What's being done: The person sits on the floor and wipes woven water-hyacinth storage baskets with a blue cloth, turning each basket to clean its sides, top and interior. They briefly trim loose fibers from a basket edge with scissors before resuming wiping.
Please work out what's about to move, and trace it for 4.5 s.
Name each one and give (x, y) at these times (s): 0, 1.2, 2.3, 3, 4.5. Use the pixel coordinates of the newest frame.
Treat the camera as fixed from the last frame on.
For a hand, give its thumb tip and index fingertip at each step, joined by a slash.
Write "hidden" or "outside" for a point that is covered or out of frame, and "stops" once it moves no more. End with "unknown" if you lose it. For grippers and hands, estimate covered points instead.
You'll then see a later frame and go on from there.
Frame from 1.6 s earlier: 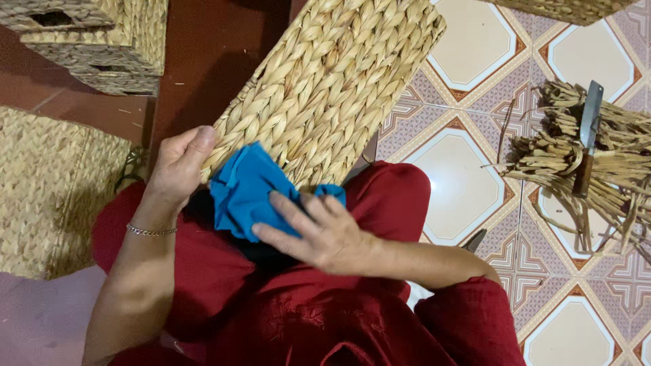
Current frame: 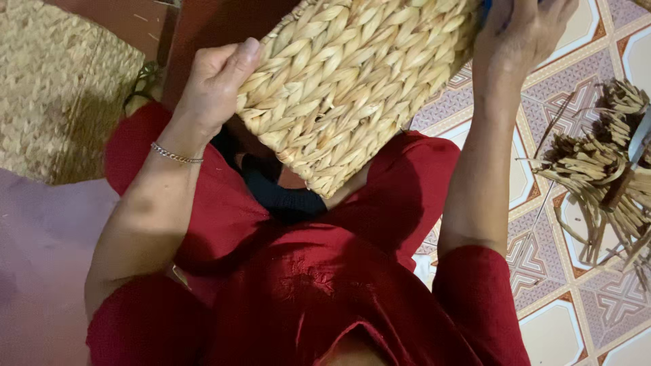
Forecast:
woven water-hyacinth basket: (351, 81) (340, 87) (388, 46) (346, 67) (378, 38)
blue cloth: (485, 8) (461, 28) (331, 75) outside (304, 101)
left hand: (252, 46)/(268, 71) (250, 45)/(264, 74) (248, 46)/(262, 69) (237, 44)/(253, 55) (243, 37)/(260, 64)
right hand: outside (463, 28)/outside (342, 129)/(339, 109) outside (337, 133)/(310, 119)

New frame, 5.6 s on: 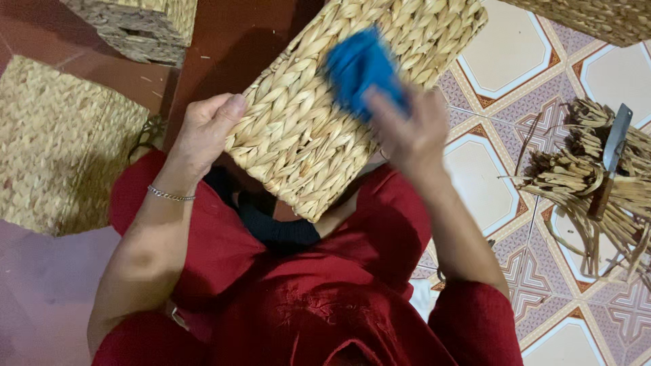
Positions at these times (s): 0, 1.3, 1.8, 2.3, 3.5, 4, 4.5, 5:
woven water-hyacinth basket: (331, 107) (302, 101) (312, 75) (302, 72) (282, 94) (286, 102) (287, 113) (288, 116)
blue cloth: (364, 71) (395, 109) (370, 131) (356, 139) (340, 28) (395, 78) (398, 90) (401, 90)
left hand: (241, 102)/(251, 116) outside outside/(261, 8) (263, 119)/(265, 89) (247, 123)/(253, 137) (261, 109)/(268, 131) (298, 98)/(300, 101) (302, 105)/(302, 101)
right hand: (380, 109)/(373, 92) (414, 103)/(406, 90) (387, 98)/(381, 83) (374, 103)/(360, 88) (342, 59)/(338, 31) (389, 100)/(406, 77) (401, 112)/(413, 93) (404, 113)/(416, 95)

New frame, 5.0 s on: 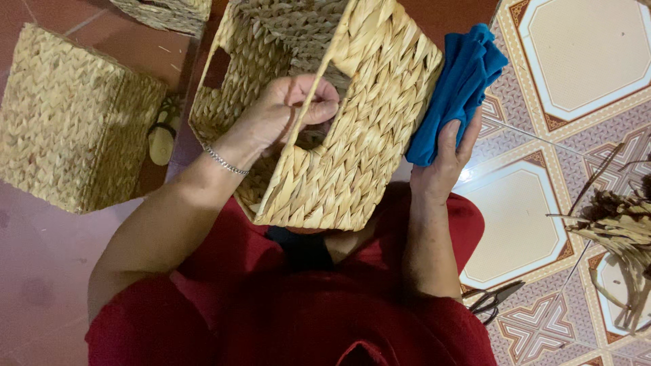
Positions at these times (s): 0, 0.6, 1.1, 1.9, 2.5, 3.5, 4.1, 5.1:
woven water-hyacinth basket: (315, 114) (317, 114) (317, 115) (314, 116) (314, 116) (314, 115) (320, 98) (337, 90)
blue cloth: (458, 91) (454, 94) (454, 94) (450, 96) (449, 95) (446, 95) (454, 81) (459, 73)
left hand: (333, 109)/(334, 101) (323, 114)/(320, 105) (323, 121)/(325, 110) (331, 123)/(328, 113) (327, 121)/(325, 121) (328, 119)/(328, 113) (312, 176)/(329, 159) (457, 355)/(477, 334)
right hand: (456, 122)/(475, 98) (452, 126)/(471, 102) (450, 127)/(471, 102) (441, 129)/(466, 105) (437, 129)/(463, 105) (432, 128)/(462, 105) (444, 114)/(470, 92) (454, 107)/(478, 88)

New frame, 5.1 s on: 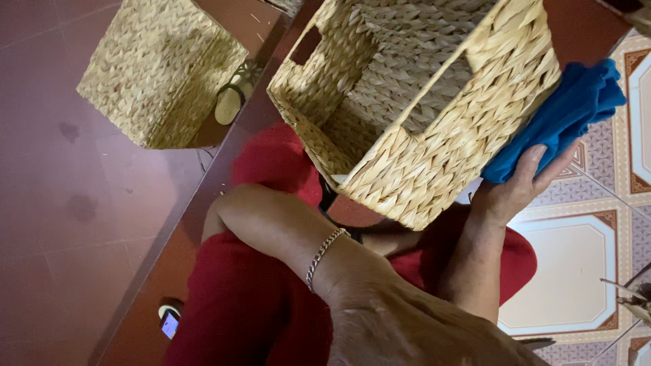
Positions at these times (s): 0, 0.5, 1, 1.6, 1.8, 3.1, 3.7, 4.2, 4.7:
woven water-hyacinth basket: (417, 102) (415, 107) (402, 115) (402, 106) (404, 105) (401, 104) (387, 72) (382, 86) (407, 96)
blue cloth: (557, 117) (558, 119) (548, 119) (530, 57) (548, 48) (428, 102) (331, 162) (522, 30) (413, 39)
left hand: outside outside (404, 174)/(385, 107) (388, 155)/(371, 155) (389, 153)/(376, 151) (321, 102)/(305, 123) (295, 28)/(290, 63) (298, 35)/(284, 81) (311, 57)/(310, 89)
right hand: (542, 151)/(573, 137) (541, 152)/(573, 138) (505, 155)/(546, 134) (496, 96)/(529, 67) (532, 61)/(570, 24) (431, 150)/(419, 128) (336, 216)/(315, 203) (517, 48)/(532, 15) (423, 78)/(404, 61)

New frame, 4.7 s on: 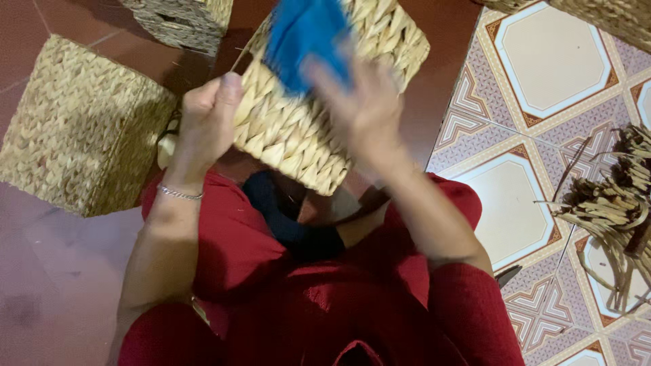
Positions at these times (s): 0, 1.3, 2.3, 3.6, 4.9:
woven water-hyacinth basket: (320, 91) (307, 64) (275, 68) (314, 145) (345, 109)
blue cloth: (308, 43) (279, 154) (295, 116) (424, 112) (439, 173)
left hand: (230, 76)/(237, 105) (219, 68)/(227, 78) (173, 46)/(196, 64) (322, 97)/(316, 117) (293, 155)/(306, 145)
right hand: (327, 73)/(306, 61) (295, 188)/(274, 178) (319, 159)/(297, 145) (427, 131)/(431, 108) (431, 206)/(450, 183)

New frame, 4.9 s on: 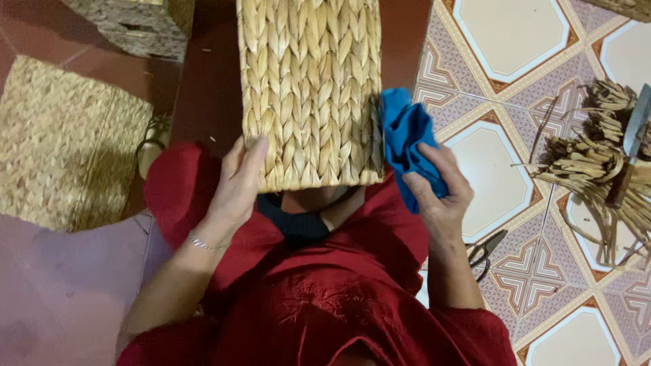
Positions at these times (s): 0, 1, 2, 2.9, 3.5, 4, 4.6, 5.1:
woven water-hyacinth basket: (310, 91) (329, 104) (329, 102) (357, 87) (346, 113) (339, 87) (323, 90) (339, 79)
blue cloth: (410, 144) (370, 12) (376, 6) (367, 170) (339, 160) (315, 150) outside (308, 100)
left hand: (265, 142)/(277, 132) (278, 150)/(276, 119) (251, 140)/(272, 123) (313, 183)/(312, 179) (278, 168)/(282, 181) (248, 160)/(255, 171) (245, 156)/(259, 162) (250, 156)/(257, 171)
right hand: (407, 177)/(422, 153) (382, 32)/outside (387, 31)/outside (374, 207)/(362, 189) unknown

